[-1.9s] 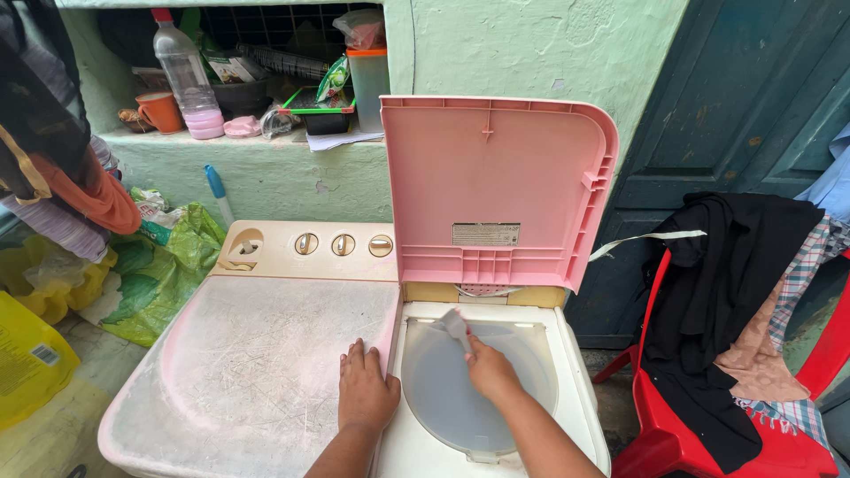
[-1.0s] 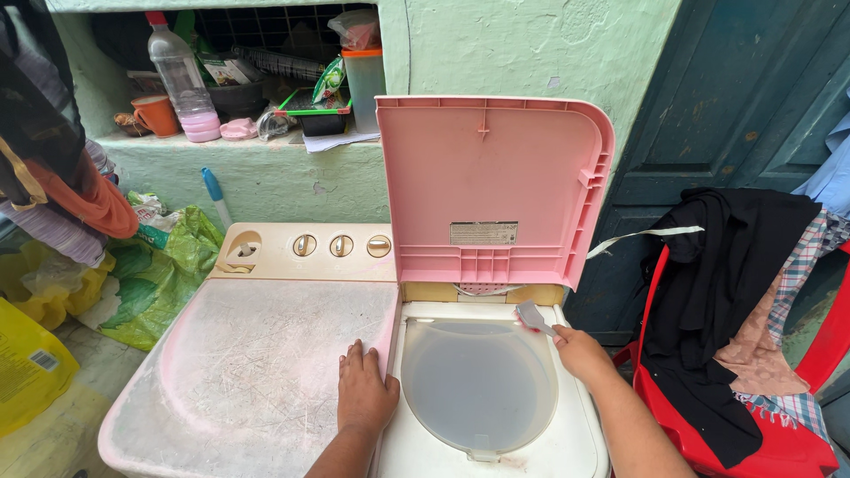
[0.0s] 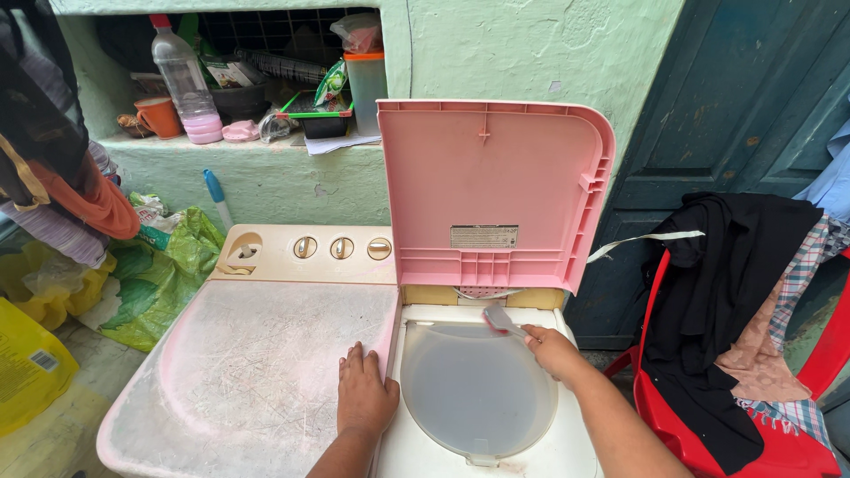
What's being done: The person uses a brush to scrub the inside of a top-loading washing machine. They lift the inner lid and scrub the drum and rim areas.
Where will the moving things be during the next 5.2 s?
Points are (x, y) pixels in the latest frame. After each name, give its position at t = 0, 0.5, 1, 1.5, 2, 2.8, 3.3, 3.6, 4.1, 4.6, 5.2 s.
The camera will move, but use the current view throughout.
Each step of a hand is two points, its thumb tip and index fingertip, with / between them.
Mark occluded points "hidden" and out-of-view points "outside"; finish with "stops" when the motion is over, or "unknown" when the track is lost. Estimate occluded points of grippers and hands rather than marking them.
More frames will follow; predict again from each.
grey scrub brush with red bristles: (506, 324) (561, 325) (434, 325) (418, 377) (419, 328) (565, 343) (555, 400) (473, 415) (549, 342) (455, 332) (569, 362)
right hand: (527, 339)/(522, 328) (580, 339)/(578, 326) (443, 340)/(442, 323) (453, 382)/(441, 377) (439, 333)/(436, 325) (584, 364)/(583, 350) (587, 423)/(577, 411) (509, 433)/(499, 417) (562, 361)/(563, 346) (472, 355)/(471, 337) (583, 387)/(588, 370)

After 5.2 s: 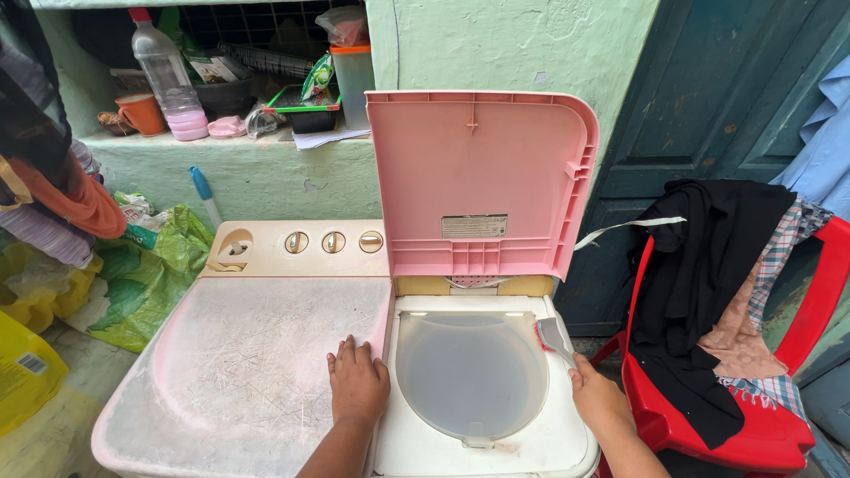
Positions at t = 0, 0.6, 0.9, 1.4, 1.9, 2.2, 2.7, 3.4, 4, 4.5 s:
grey scrub brush with red bristles: (559, 347) (548, 432) (573, 377) (517, 315) (412, 319) (406, 327) (413, 415) (586, 447) (554, 349) (535, 355)
left hand: (376, 362)/(365, 346) (375, 363)/(363, 345) (374, 361)/(363, 343) (375, 363)/(363, 345) (376, 361)/(363, 345) (373, 360)/(364, 347) (370, 360)/(364, 348) (371, 361)/(364, 349) (388, 368)/(390, 355) (453, 443)/(452, 424)
right hand: (573, 369)/(577, 354) (583, 445)/(577, 431) (602, 390)/(600, 377) (519, 335)/(523, 319) (421, 337)/(424, 317) (421, 342)/(421, 332) (434, 431)/(424, 411) (632, 465)/(603, 441) (577, 386)/(568, 381) (547, 399)/(546, 383)

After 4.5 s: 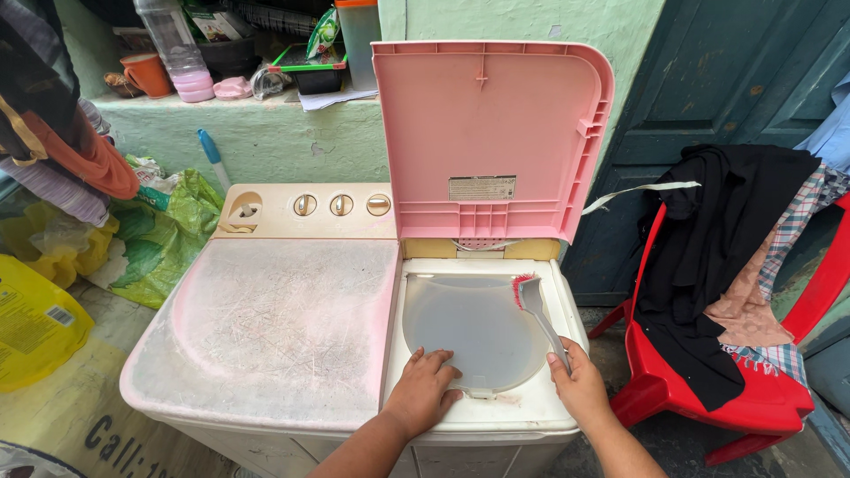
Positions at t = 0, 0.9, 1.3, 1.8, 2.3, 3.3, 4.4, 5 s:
left hand: (457, 394)/(456, 377) (447, 389)/(454, 388) (439, 404)/(447, 409) (437, 418)/(438, 414) (448, 398)/(448, 397) (440, 414)/(434, 411) (439, 412)/(451, 387) (451, 401)/(446, 396)

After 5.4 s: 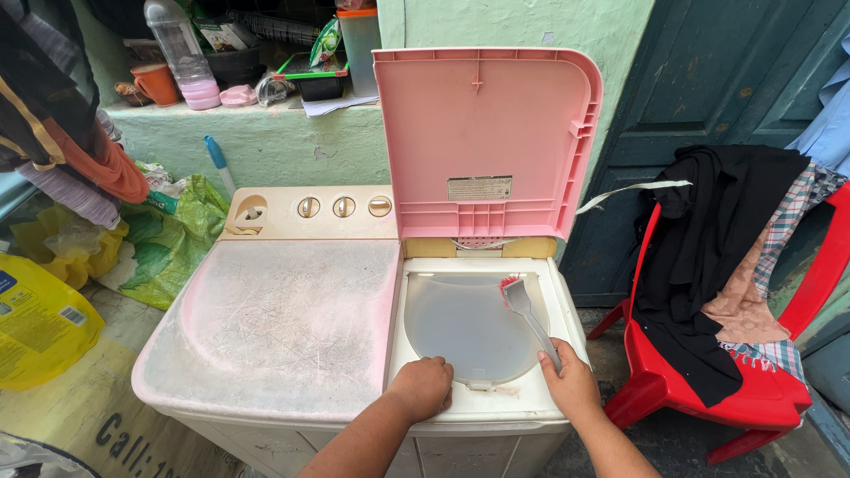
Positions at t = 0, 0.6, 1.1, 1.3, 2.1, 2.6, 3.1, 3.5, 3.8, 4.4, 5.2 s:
grey scrub brush with red bristles: (526, 313) (525, 315) (526, 314) (525, 313) (580, 319) (527, 292) (517, 239) (458, 244) (430, 288) (418, 291) (426, 341)
translucent round inner lid: (477, 328) (477, 328) (477, 328) (473, 328) (477, 296) (473, 250) (471, 229) stops
left hand: (442, 390)/(436, 383) (426, 379)/(430, 371) (437, 436)/(442, 432) (453, 390)/(456, 382) (484, 309)/(480, 305) (458, 248)/(465, 212) (383, 290)/(373, 262) (381, 300)/(362, 281) stops
right hand: (541, 354)/(547, 344) (539, 356)/(547, 347) (538, 353)/(544, 344) (539, 354)/(545, 347) (601, 358)/(585, 360) (547, 327)/(536, 333) (523, 264)/(516, 272) (471, 269)/(476, 258) (446, 300)/(445, 289) (441, 303)/(434, 300) (462, 347)/(449, 348)

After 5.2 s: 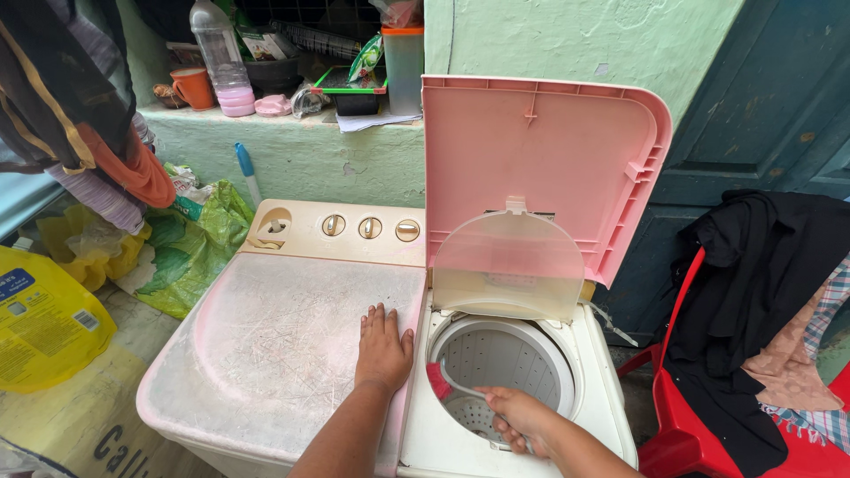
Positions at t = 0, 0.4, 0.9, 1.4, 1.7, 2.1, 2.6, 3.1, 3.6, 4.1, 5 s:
grey scrub brush with red bristles: (452, 384) (446, 348) (445, 347) (445, 357) (457, 391) (447, 366) (441, 359) (443, 361) stops
right hand: (491, 396)/(476, 394) (474, 365)/(463, 358) (474, 361)/(464, 356) (472, 373)/(463, 367) (497, 402)/(482, 398) (476, 382)/(466, 373) (469, 374)/(458, 368) (473, 376)/(463, 369) (472, 382)/(463, 373) stops

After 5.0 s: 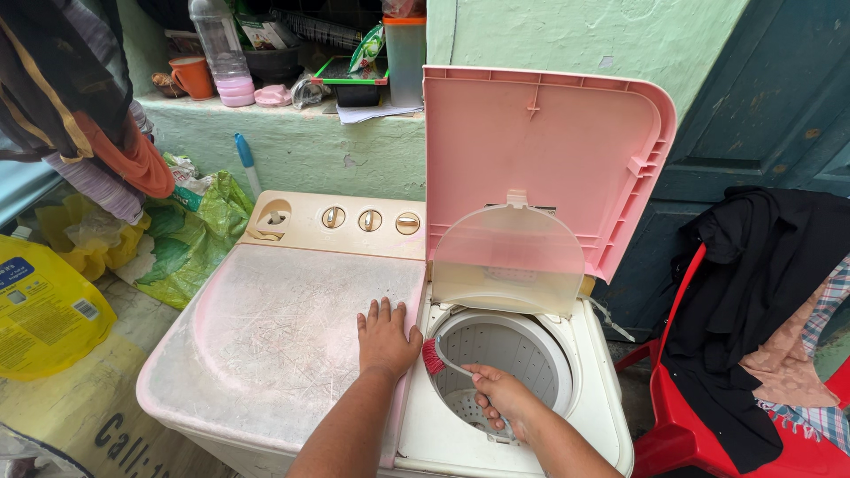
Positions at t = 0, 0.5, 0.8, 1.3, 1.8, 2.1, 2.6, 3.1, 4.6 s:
grey scrub brush with red bristles: (444, 361) (443, 360) (441, 353) (445, 373) (455, 389) (452, 383) (445, 355) stops
right hand: (475, 377)/(462, 372) (476, 377)/(464, 370) (468, 368)/(457, 362) (484, 380)/(469, 373) (493, 393)/(479, 384) (490, 398)/(477, 383) (469, 383)/(459, 367) (461, 374)/(454, 358) (467, 375)/(457, 364)

